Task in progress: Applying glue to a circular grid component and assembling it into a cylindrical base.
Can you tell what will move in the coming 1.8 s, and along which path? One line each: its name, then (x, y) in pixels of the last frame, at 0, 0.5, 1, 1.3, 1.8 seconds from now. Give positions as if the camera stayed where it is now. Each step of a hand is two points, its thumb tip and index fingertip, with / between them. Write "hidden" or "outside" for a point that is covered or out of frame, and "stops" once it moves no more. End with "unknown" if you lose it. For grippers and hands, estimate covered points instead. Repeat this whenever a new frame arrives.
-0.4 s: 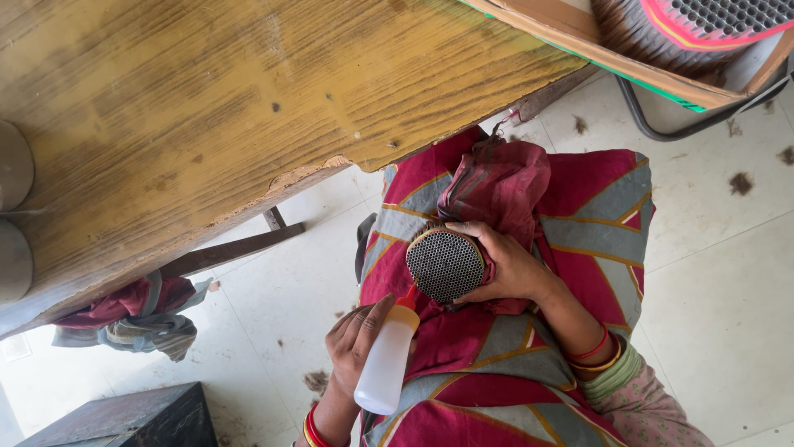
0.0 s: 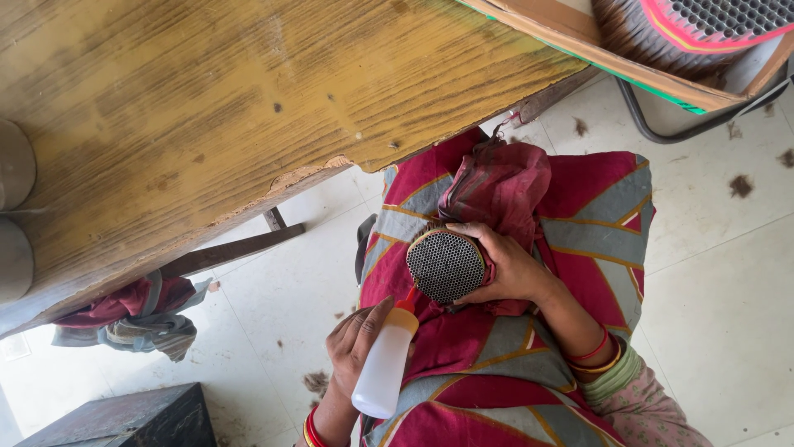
white glue bottle with red nozzle: (385, 361) (386, 361) (385, 360) (386, 362) (332, 290)
left hand: (415, 333)/(388, 297) (417, 336)/(388, 299) (416, 333)/(386, 297) (417, 337)/(389, 304) (366, 277)/(365, 250)

